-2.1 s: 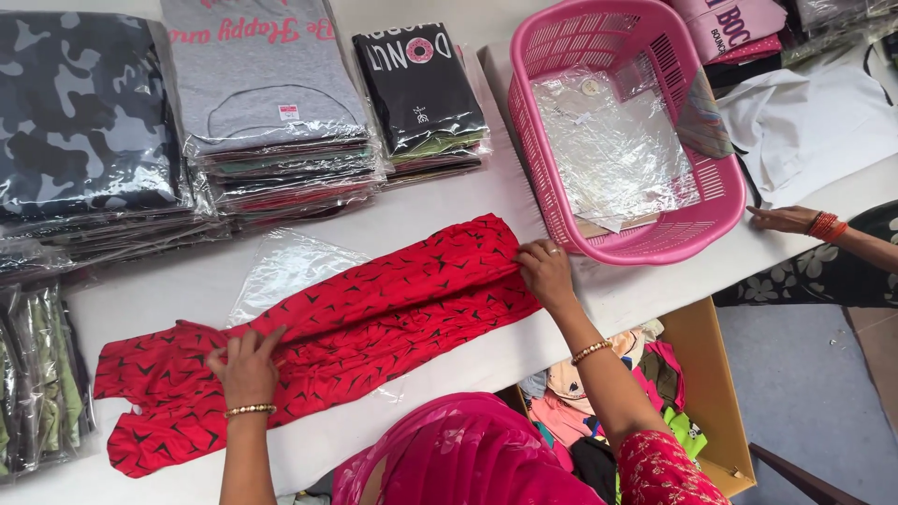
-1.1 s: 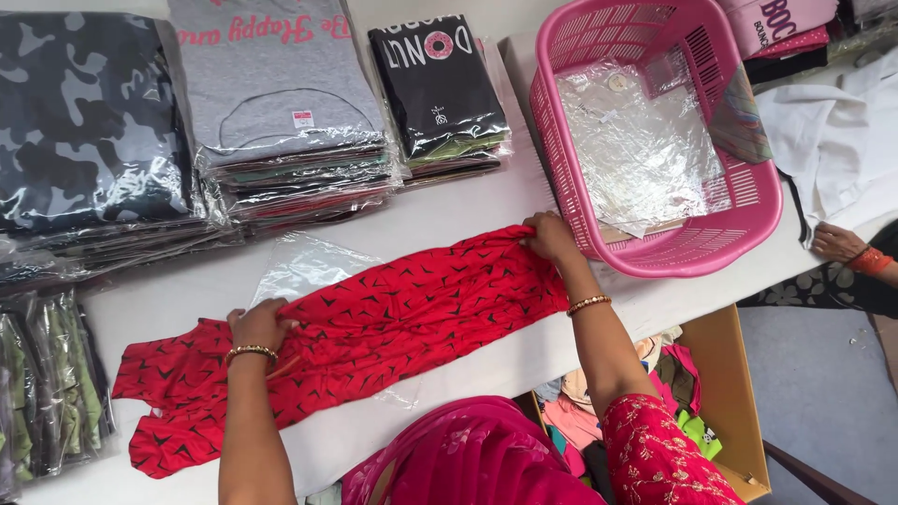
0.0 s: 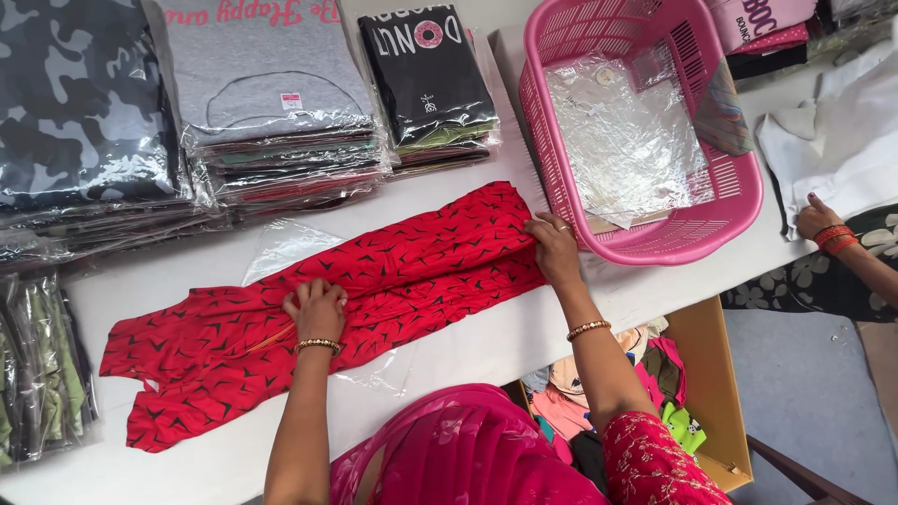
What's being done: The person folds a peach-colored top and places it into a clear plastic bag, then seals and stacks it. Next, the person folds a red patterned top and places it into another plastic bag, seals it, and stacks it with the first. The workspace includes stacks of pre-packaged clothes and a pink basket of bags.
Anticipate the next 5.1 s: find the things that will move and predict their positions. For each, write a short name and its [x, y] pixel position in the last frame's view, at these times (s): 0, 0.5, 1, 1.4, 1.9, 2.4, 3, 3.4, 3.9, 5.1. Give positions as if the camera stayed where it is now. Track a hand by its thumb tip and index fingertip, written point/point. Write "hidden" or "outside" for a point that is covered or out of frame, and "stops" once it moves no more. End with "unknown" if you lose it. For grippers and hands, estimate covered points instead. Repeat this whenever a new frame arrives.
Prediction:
red top with black pattern: [334, 311] [355, 303] [372, 293] [344, 304] [317, 294] [306, 293] [311, 296] [310, 296] [313, 298] [341, 282]
left hand: [341, 303]/[341, 297] [360, 325]/[351, 294] [265, 405]/[239, 393] [150, 342]/[142, 332] [143, 317]/[142, 308] [137, 318]/[136, 312] [231, 340]/[218, 314] [311, 331]/[317, 318] [389, 300]/[396, 281] [388, 300]/[390, 291]
right hand: [541, 236]/[527, 227] [509, 276]/[498, 243] [492, 280]/[484, 247] [372, 322]/[355, 309] [274, 292]/[259, 270] [268, 323]/[255, 309] [365, 304]/[361, 274] [489, 284]/[491, 249] [502, 271]/[494, 258] [547, 231]/[545, 221]

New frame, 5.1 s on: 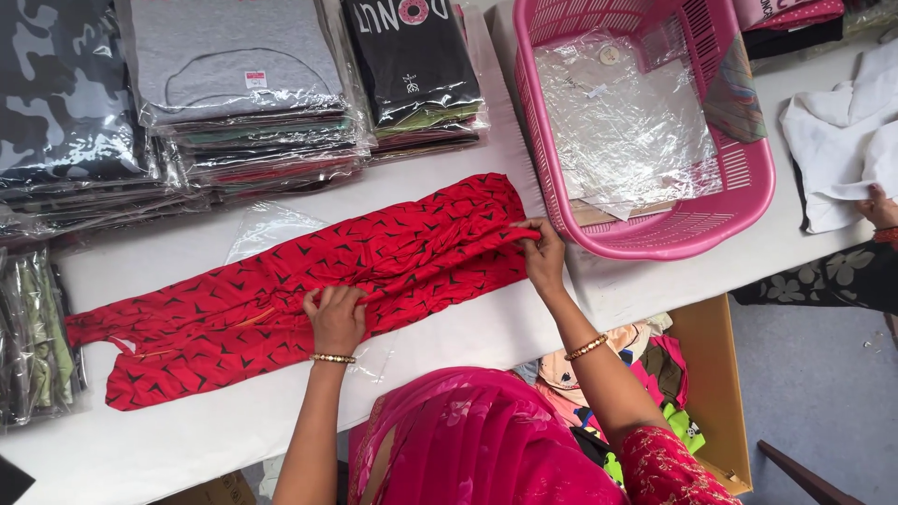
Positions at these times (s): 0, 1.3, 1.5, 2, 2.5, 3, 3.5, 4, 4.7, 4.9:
red top with black pattern: [312, 288] [300, 292] [302, 290] [276, 316] [261, 318] [267, 315] [288, 305] [276, 317] stops
left hand: [361, 305]/[363, 296] [396, 312]/[405, 285] [409, 308]/[415, 285] [379, 282]/[372, 265] [348, 299]/[322, 273] [404, 286]/[387, 252] [367, 311]/[344, 283] [361, 317]/[346, 306] [368, 326]/[335, 311] [334, 339]/[299, 326]
right hand: [523, 236]/[521, 227] [481, 231]/[511, 188] [484, 228]/[503, 195] [386, 319]/[376, 278] [374, 326]/[367, 281] [432, 276]/[442, 246] [421, 264]/[427, 249] [409, 262]/[404, 236] [340, 241]/[331, 232] [313, 263]/[303, 252]

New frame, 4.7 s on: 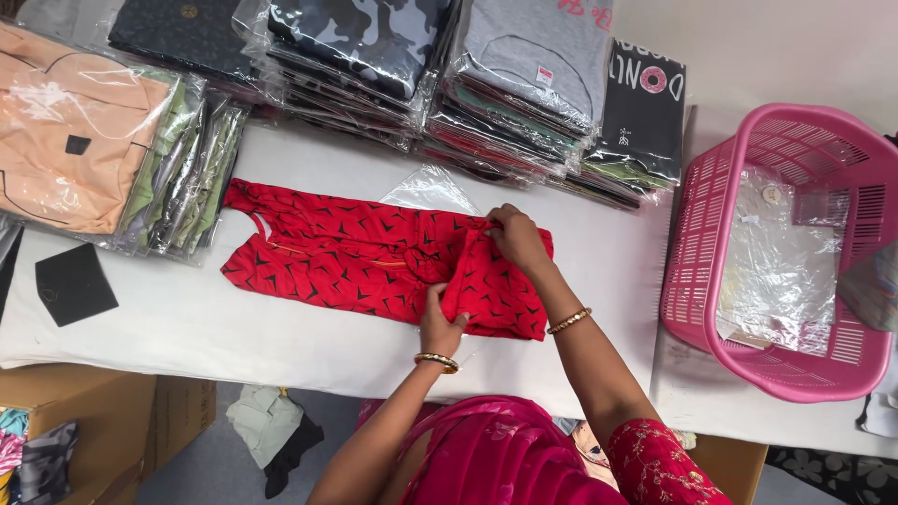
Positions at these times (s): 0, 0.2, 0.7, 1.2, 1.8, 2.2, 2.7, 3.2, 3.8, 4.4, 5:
red top with black pattern: [393, 261] [388, 262] [395, 257] [404, 260] [438, 273] [452, 277] [453, 283] [453, 285] [404, 268] [410, 271] [373, 255]
left hand: [467, 316]/[446, 288] [428, 311]/[405, 284] [491, 295]/[497, 268] [489, 294]/[489, 255] [448, 285]/[453, 273] [327, 266]/[311, 256] [315, 298]/[298, 290] [305, 302]/[284, 274] [389, 291]/[400, 275] [413, 315]/[390, 288] [316, 288]/[301, 285]
right hand: [491, 232]/[488, 220] [449, 237]/[446, 223] [509, 268]/[508, 244] [523, 281]/[531, 269] [529, 287]/[536, 270] [560, 289]/[567, 275] [572, 314]/[578, 303] [566, 313]/[578, 296] [431, 329]/[433, 279] [421, 237]/[392, 228] [318, 200]/[311, 188]

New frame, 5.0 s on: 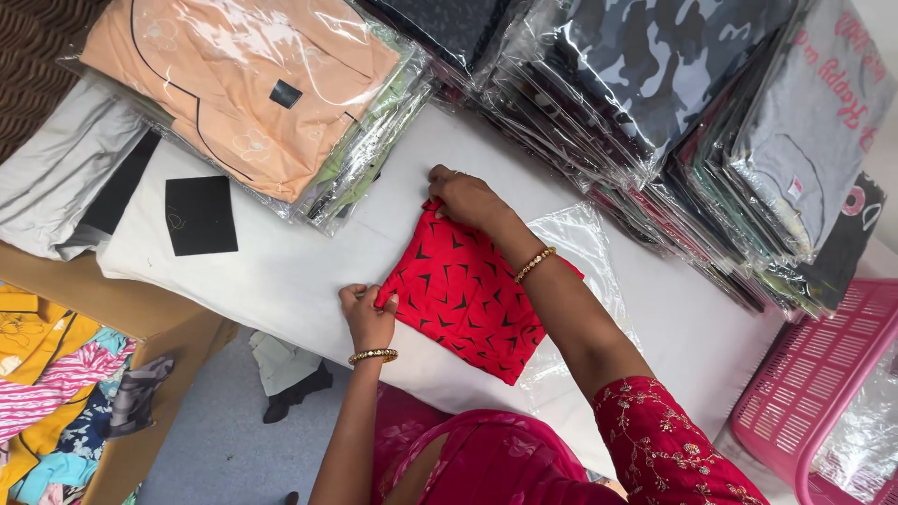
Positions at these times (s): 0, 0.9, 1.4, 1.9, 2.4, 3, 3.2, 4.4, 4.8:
red top with black pattern: [470, 292] [508, 308] [505, 317] [497, 304] [492, 302] [487, 285] [485, 283] [481, 288] [504, 324]
left hand: [394, 298]/[381, 289] [475, 405]/[511, 383] [468, 368]/[480, 355] [503, 294]/[511, 260] [500, 296]/[505, 261] [520, 341]/[524, 302] [521, 346]/[527, 307] [494, 343]/[470, 297] [443, 329]/[447, 319]
right hand: [439, 214]/[437, 199] [598, 375]/[601, 373] [574, 361]/[574, 341] [514, 300]/[537, 258] [551, 283]/[570, 263] [532, 267]/[542, 261] [536, 257]/[538, 251] [476, 355]/[508, 303] [526, 378]/[527, 326]

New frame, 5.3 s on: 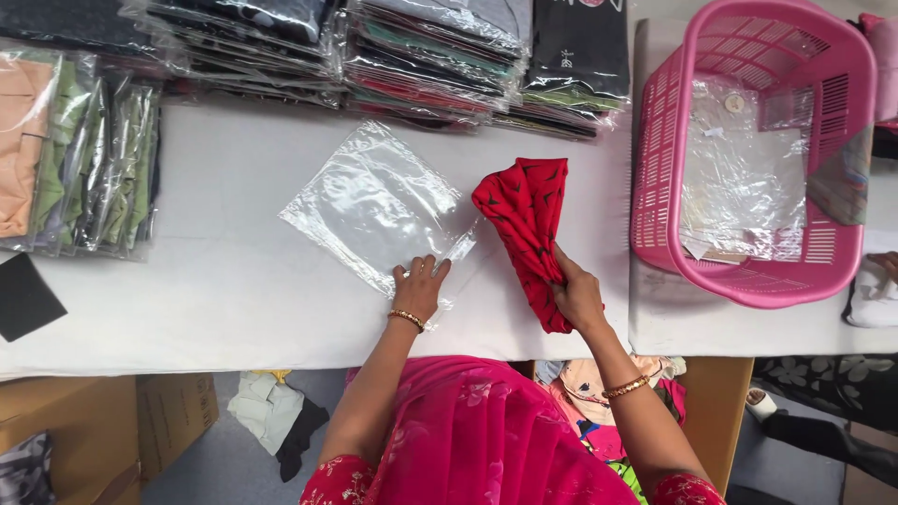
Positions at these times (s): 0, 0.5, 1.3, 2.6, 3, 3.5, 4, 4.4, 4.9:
red top with black pattern: [530, 236] [494, 262] [486, 300] [449, 273] [442, 278] [432, 270] [417, 256] [394, 248] [398, 253]
clear plastic bag: [379, 213] [376, 216] [398, 212] [359, 212] [333, 217] [387, 213] [388, 217] [373, 240] [379, 236]
left hand: [431, 287]/[446, 263] [440, 288]/[447, 266] [412, 264]/[433, 230] [437, 300]/[472, 257] [422, 301]/[453, 258] [453, 304]/[443, 265] [409, 312]/[397, 280] [427, 334]/[422, 315] [428, 333]/[427, 320]
right hand: [559, 286]/[555, 240] [530, 306]/[520, 263] [538, 321]/[509, 293] [498, 310]/[485, 270] [486, 314]/[471, 275] [478, 306]/[473, 278] [455, 297]/[457, 250] [427, 287]/[407, 239] [402, 320]/[378, 290]

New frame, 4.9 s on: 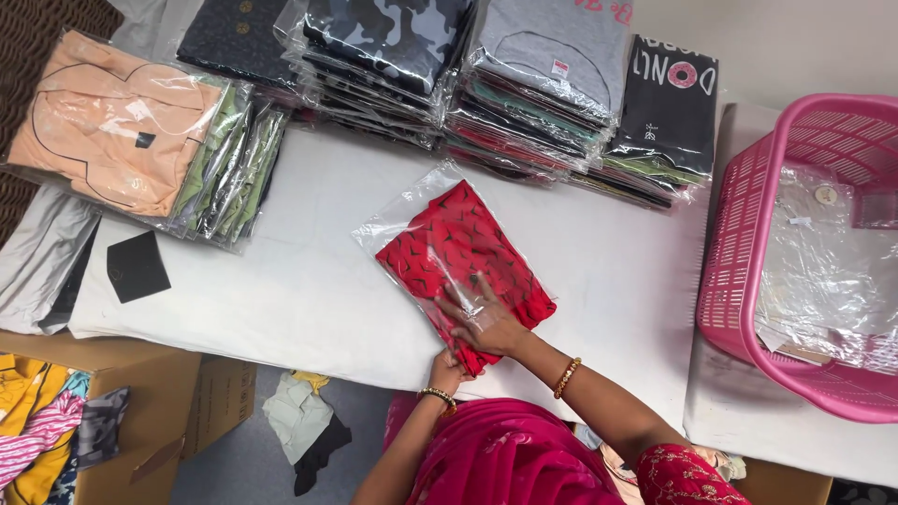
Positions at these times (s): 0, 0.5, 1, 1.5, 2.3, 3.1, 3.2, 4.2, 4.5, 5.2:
red top with black pattern: [463, 274] [462, 272] [449, 256] [452, 258] [451, 257] [447, 249] stops
left hand: [471, 359]/[473, 346] [469, 364]/[478, 355] [473, 356]/[477, 355] [476, 363]/[480, 361] [492, 412]/[491, 412] [478, 315]/[451, 286] [482, 307]/[458, 278] [459, 257]/[437, 233] [458, 239]/[438, 212] [488, 289]/[465, 261]
right hand: [455, 337]/[439, 305] [456, 345]/[445, 306] [462, 290]/[449, 265] [416, 275]/[407, 235] [454, 309]/[443, 280] [468, 297]/[469, 253] [468, 287]/[464, 251] [483, 271]/[479, 239] [457, 251]/[450, 227] [470, 252]/[464, 229]

